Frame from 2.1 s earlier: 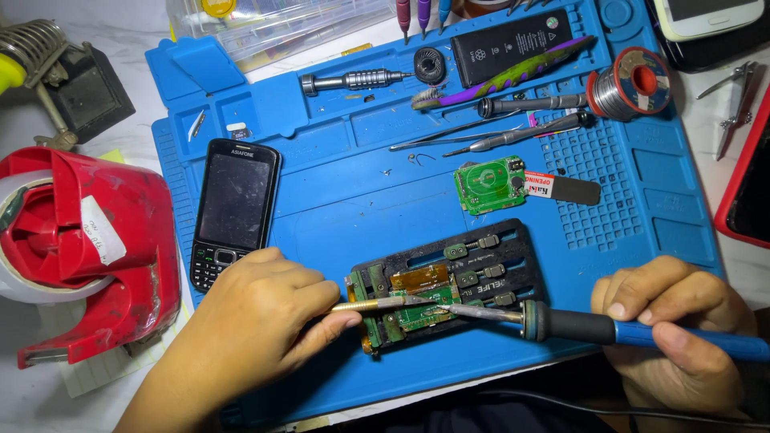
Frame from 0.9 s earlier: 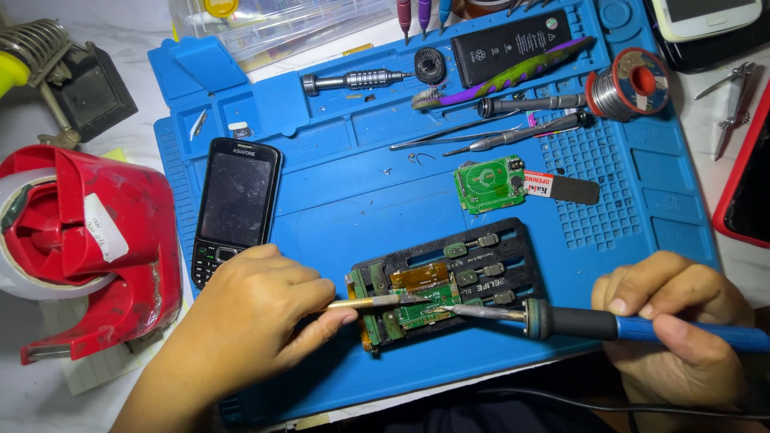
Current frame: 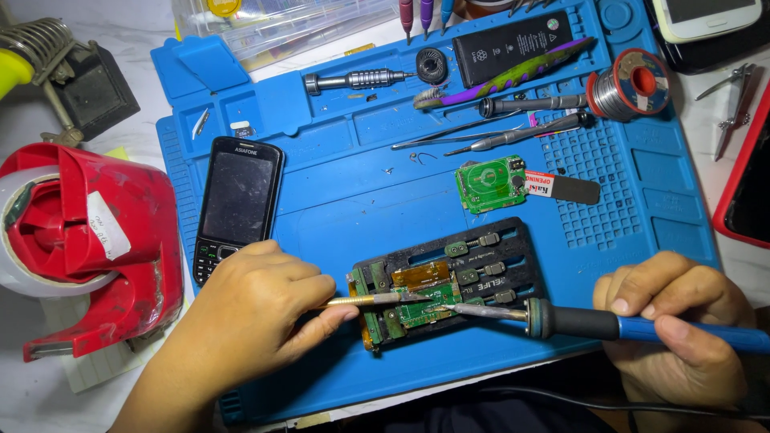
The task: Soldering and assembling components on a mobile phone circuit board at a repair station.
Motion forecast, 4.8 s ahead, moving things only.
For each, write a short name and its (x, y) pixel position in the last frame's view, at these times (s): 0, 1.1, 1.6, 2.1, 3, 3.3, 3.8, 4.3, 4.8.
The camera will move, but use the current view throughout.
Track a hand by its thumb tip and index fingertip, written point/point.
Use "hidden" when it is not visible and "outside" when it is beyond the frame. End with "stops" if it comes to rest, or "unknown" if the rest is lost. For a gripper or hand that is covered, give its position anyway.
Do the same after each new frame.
right hand: (663, 324)/(650, 317) (662, 325)/(651, 318) (667, 329)/(660, 321) (666, 330)/(659, 322) (660, 325)/(649, 321) (664, 328)/(648, 320) (666, 329)/(656, 323) (676, 337)/(663, 326) (671, 334)/(658, 325)

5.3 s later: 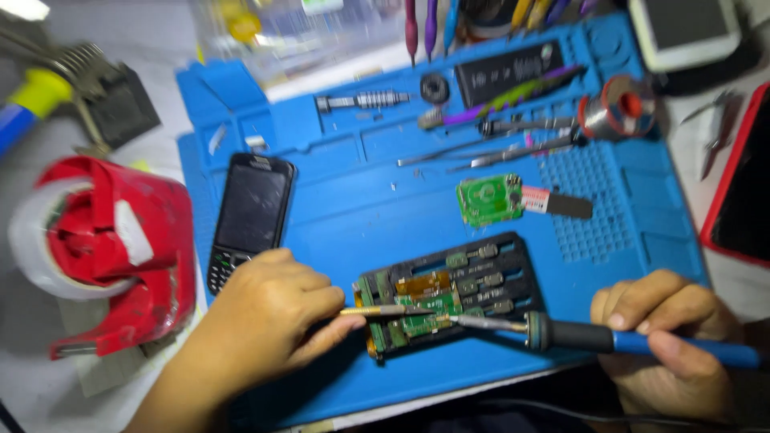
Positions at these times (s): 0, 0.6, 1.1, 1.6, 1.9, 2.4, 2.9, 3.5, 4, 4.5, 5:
gold-handled craft knife: (362, 310) (354, 316) (344, 320) (345, 323) (351, 320) (353, 322) (359, 326) (349, 326) stops
left hand: (361, 318)/(319, 325) (351, 325)/(308, 332) (340, 327)/(287, 340) (342, 335)/(312, 334) (347, 329)/(317, 330) (351, 329)/(308, 334) (358, 332)/(312, 340) (348, 331)/(297, 342) stops

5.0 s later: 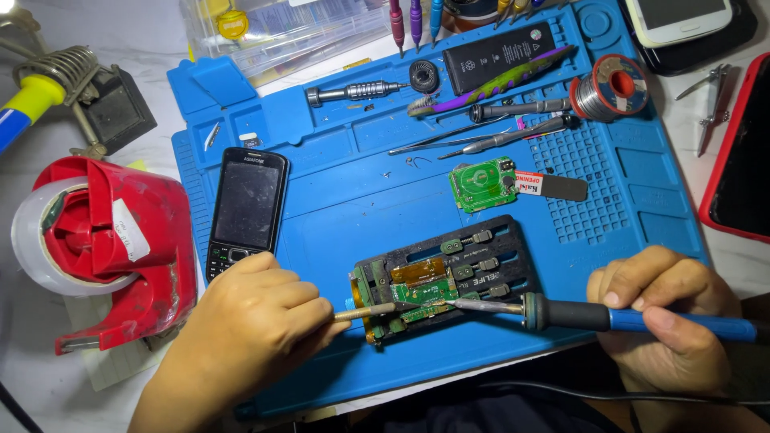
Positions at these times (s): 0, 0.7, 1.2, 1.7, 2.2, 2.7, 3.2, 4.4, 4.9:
blue-handled soldering iron: (596, 316) (594, 315) (599, 316) (605, 323) (614, 327) (613, 330) (617, 331) (633, 342) (623, 349)
gold-handled craft knife: (350, 314) (359, 318) (369, 341) (393, 361) (407, 361) (399, 364) (412, 373) (393, 348) (387, 344)
left hand: (350, 317)/(302, 330) (359, 320)/(310, 336) (371, 348)/(329, 372) (390, 370)/(357, 408) (409, 370)/(382, 406) (399, 377)/(376, 411) (413, 385)/(389, 421) (389, 367)/(366, 405) unknown
right hand: (651, 313)/(644, 311) (650, 312)/(643, 311) (657, 318)/(652, 313) (661, 325)/(659, 326) (668, 330)/(667, 333) (668, 331)/(664, 332) (671, 333)/(669, 335) (687, 342)/(681, 343) (679, 340)/(666, 343)

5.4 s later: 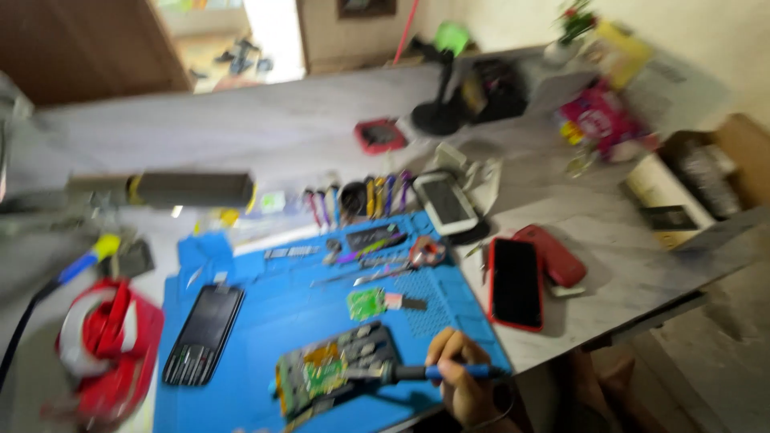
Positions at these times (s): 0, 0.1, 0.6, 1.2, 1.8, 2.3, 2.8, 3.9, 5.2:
narrow strip of amber tape: (280, 390) (280, 390) (280, 390) (280, 390) (280, 390) (280, 390) (280, 390) (280, 390) outside

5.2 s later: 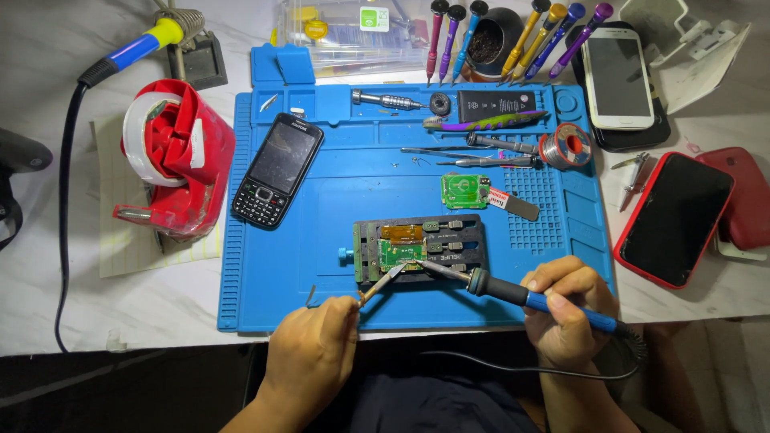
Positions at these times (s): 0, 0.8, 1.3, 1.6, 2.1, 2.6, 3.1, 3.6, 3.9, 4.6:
gold-handled craft knife: (368, 295) (368, 311) (365, 304) (368, 308) (373, 307) (378, 308) (392, 331) (384, 332) (388, 324) (396, 319)
narrow strip of amber tape: (325, 303) (329, 311) (329, 311) (329, 311) (339, 311) (346, 307) (362, 310) stops
left hand: (355, 315)/(355, 308) (346, 340)/(352, 317) (351, 325)/(353, 316) (356, 329)/(355, 329) (362, 326)/(362, 329) (361, 334)/(366, 335) (375, 346)/(373, 337) (376, 356)/(380, 363) (385, 356)/(391, 366) (396, 352)/(395, 364)

